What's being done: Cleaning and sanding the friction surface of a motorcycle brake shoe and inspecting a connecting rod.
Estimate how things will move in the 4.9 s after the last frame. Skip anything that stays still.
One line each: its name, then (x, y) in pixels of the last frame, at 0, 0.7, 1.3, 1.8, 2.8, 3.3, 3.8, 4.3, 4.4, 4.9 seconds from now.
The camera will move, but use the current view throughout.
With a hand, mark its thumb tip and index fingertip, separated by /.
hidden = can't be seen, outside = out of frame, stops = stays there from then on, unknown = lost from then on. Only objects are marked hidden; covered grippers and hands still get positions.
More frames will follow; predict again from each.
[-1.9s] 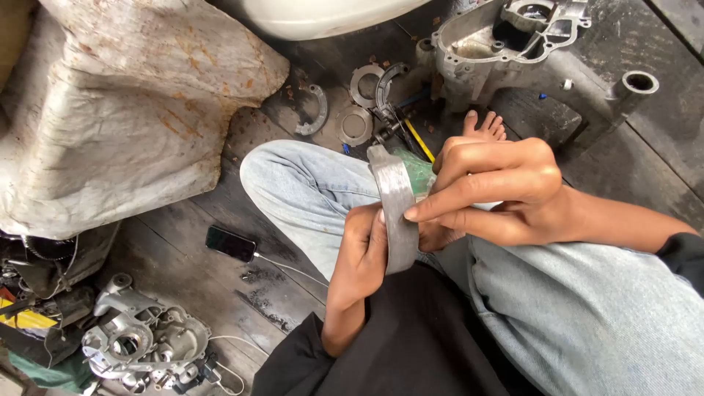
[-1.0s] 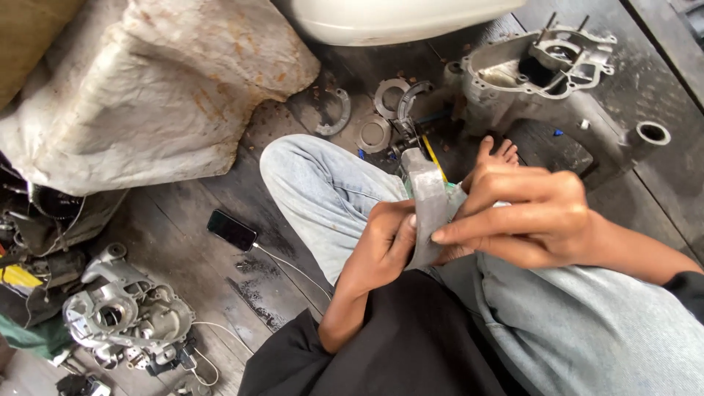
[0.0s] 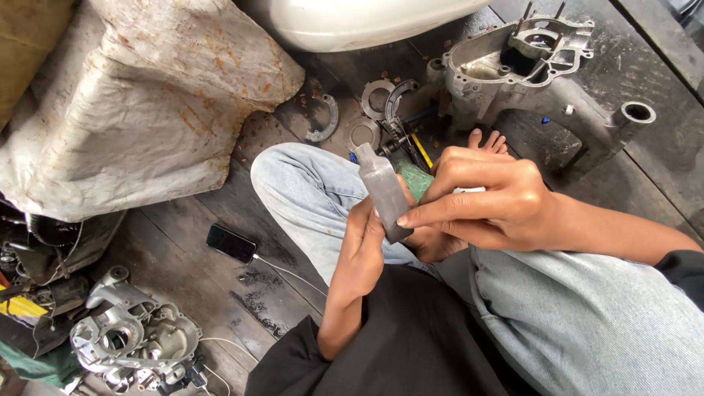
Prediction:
curved grey metal brake shoe: (385, 195) (395, 199) (403, 201) (400, 195) (421, 183) (420, 181) (412, 188) (410, 194) stops
small piece of sandpaper: (405, 224) (410, 220) (414, 205) (407, 219) (439, 188) (441, 180) (432, 183) (424, 191) (418, 210) (412, 215)
left hand: (383, 202)/(411, 216) (381, 204)/(381, 236) (384, 220)/(389, 199) (381, 199)/(387, 233) (397, 190)/(410, 221) (398, 186)/(401, 224) (389, 192)/(395, 231) (388, 198)/(389, 235) stops
right hand: (430, 221)/(405, 217) (424, 217)/(414, 213) (428, 201)/(415, 195) (419, 219)/(406, 212) (440, 185)/(443, 187) (443, 178)/(449, 179) (436, 178)/(439, 179) (435, 187)/(429, 182) (433, 207)/(419, 201) (423, 211)/(412, 206)

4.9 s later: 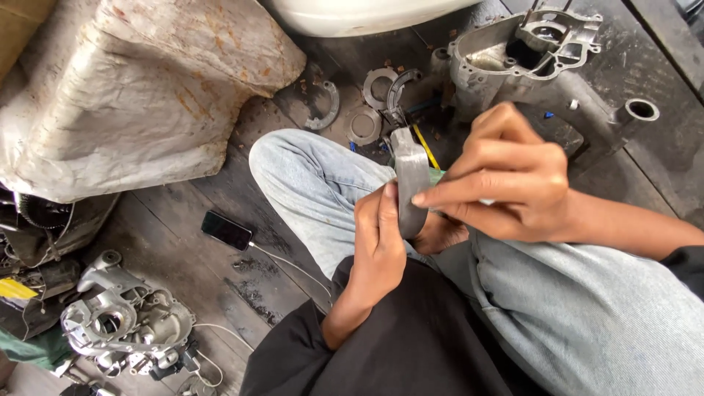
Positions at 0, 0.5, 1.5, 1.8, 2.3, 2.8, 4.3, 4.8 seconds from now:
curved grey metal brake shoe: (411, 184) (394, 184) (400, 186) (402, 181) (405, 181) (400, 178) (384, 178) (399, 179)
small piece of sandpaper: (419, 204) (410, 212) (419, 184) (421, 190) (418, 187) (409, 192) (401, 200) (409, 179)
left hand: (391, 186)/(393, 223) (377, 189)/(380, 225) (388, 178)/(438, 223) (385, 175)/(407, 213) (388, 174)/(417, 205) (386, 173)/(406, 206) (363, 162)/(401, 189) (381, 164)/(419, 203)
right hand: (431, 200)/(420, 195) (433, 201)/(411, 204) (423, 186)/(421, 179) (422, 194)/(422, 184) (421, 188)/(418, 181) (415, 196)/(413, 187) (415, 197)/(403, 194) (417, 179)/(410, 172)

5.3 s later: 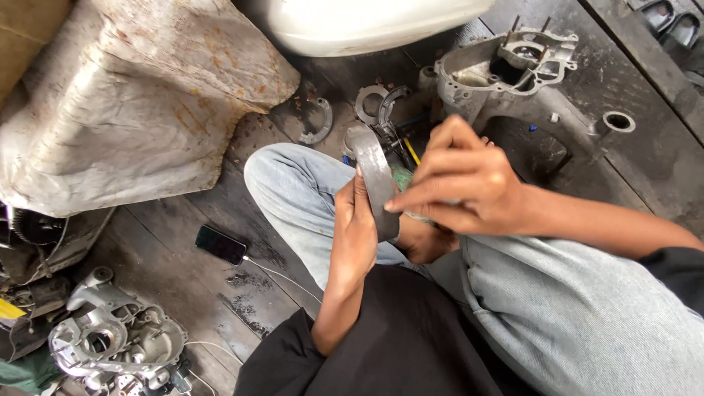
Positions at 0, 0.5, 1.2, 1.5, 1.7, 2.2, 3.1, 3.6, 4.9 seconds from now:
curved grey metal brake shoe: (377, 181) (378, 186) (378, 185) (381, 181) (381, 175) (342, 109) (352, 117) (380, 152) (367, 173)
small piece of sandpaper: (392, 210) (388, 214) (389, 194) (392, 194) (392, 192) (438, 97) (394, 115) (395, 137) (389, 178)
left hand: (359, 168)/(395, 193) (361, 173)/(371, 211) (357, 170)/(396, 207) (361, 166)/(396, 200) (362, 161)/(393, 196) (345, 121)/(356, 117) (366, 128)/(374, 120) (361, 144)/(368, 176) (348, 164)/(373, 174)
right hand: (402, 207)/(392, 204) (397, 204)/(389, 208) (400, 188)/(391, 186) (398, 193)/(393, 186) (399, 193)/(395, 185) (447, 96)/(452, 93) (402, 113)/(403, 109) (403, 139)/(398, 132) (392, 180)/(387, 173)

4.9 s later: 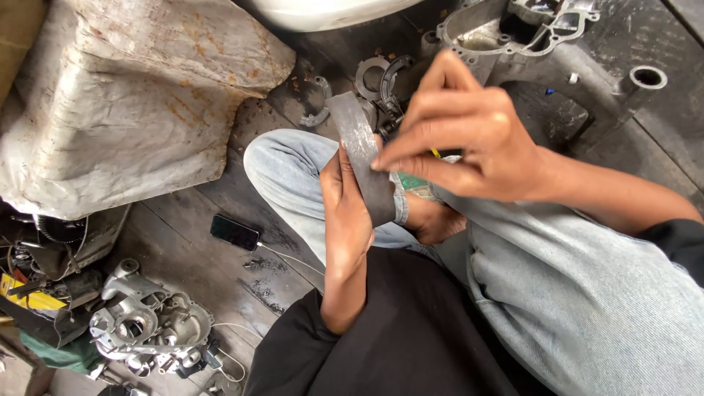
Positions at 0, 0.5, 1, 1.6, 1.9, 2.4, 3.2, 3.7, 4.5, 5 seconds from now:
curved grey metal brake shoe: (363, 157) (361, 159) (373, 153) (380, 160) (383, 170) (372, 169) (382, 172) (377, 171) (381, 168) (387, 171)
small piece of sandpaper: (377, 168) (378, 172) (376, 148) (382, 137) (385, 146) (389, 162) (395, 168) (391, 183) (390, 176) (394, 167)
left hand: (342, 149)/(369, 158) (338, 145)/(381, 152) (351, 138)/(384, 162) (360, 144)/(397, 168) (361, 155)/(392, 176) (352, 160)/(367, 194) (370, 165)/(399, 182) (364, 162)/(383, 181) (365, 162)/(374, 197) (365, 164)/(399, 182)
right hand: (381, 170)/(375, 162) (382, 172)/(376, 165) (384, 146)/(379, 141) (392, 137)/(387, 130) (394, 142)/(391, 137) (397, 162)/(394, 158) (406, 167)/(399, 159) (402, 183)/(393, 176) (399, 177)/(395, 170) (402, 168)/(401, 161)

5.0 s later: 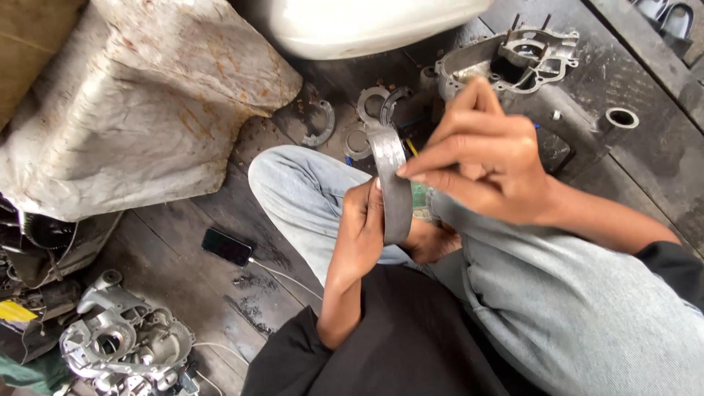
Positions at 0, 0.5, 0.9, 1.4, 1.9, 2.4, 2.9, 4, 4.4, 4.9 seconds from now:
curved grey metal brake shoe: (393, 183) (394, 202) (390, 201) (387, 202) (390, 204) (390, 201) (382, 196) (366, 240) (370, 244) (367, 235)
small piece of sandpaper: (403, 176) (408, 187) (409, 196) (400, 212) (403, 199) (396, 197) (390, 208) (470, 90) stops
left hand: (374, 175)/(402, 194) (385, 200)/(425, 246) (379, 206)/(443, 239) (374, 204)/(370, 238) (378, 207)/(374, 239) (377, 201)/(378, 235) (370, 195)/(375, 230) (347, 240)/(382, 234) (355, 241)/(390, 247) (349, 215)/(376, 216)
right hand: (410, 178)/(410, 171) (427, 185)/(412, 180) (423, 189)/(411, 186) (422, 208)/(401, 206) (421, 197)/(405, 190) (413, 193)/(398, 190) (406, 210)/(392, 199) (483, 92)/(484, 88) (480, 91)/(482, 85) (476, 88)/(476, 83)

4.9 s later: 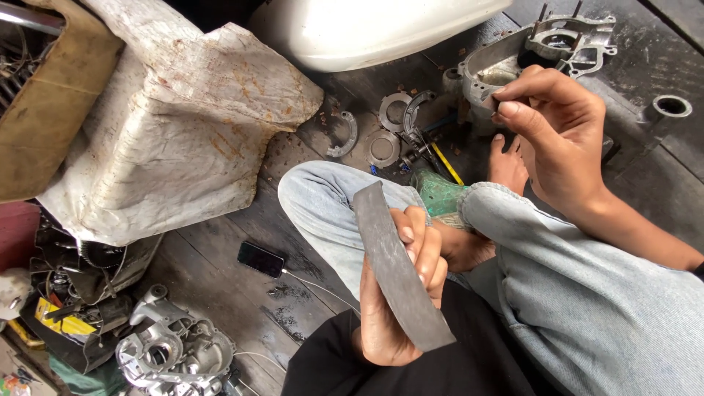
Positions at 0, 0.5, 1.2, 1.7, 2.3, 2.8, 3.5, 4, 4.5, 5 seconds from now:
curved grey metal brake shoe: (396, 267) (407, 220) (342, 206) (373, 241) (400, 258) (408, 267) (409, 271) (407, 278) (397, 269) (401, 268)
small piece of sandpaper: (491, 103) (527, 86) (564, 72) (569, 70) (436, 208) (463, 203) (436, 237) (427, 256) (412, 256) (419, 266)
left hand: (377, 250)/(405, 246) (398, 186)/(410, 185) (352, 227)/(318, 163) (389, 262)/(358, 193) (410, 258)/(403, 216) (418, 270)/(416, 230) (418, 270)/(413, 231) (407, 272)/(395, 230) (396, 256)/(380, 222) (396, 260)/(378, 208)
right hand: (501, 104)/(502, 97) (539, 86)/(543, 59) (576, 76)/(577, 52) (583, 72)/(586, 49) (457, 217)/(458, 205) (464, 211)/(464, 209) (454, 250)/(445, 232) (448, 268)/(436, 247) (439, 272)/(421, 253) (441, 277)/(423, 258)

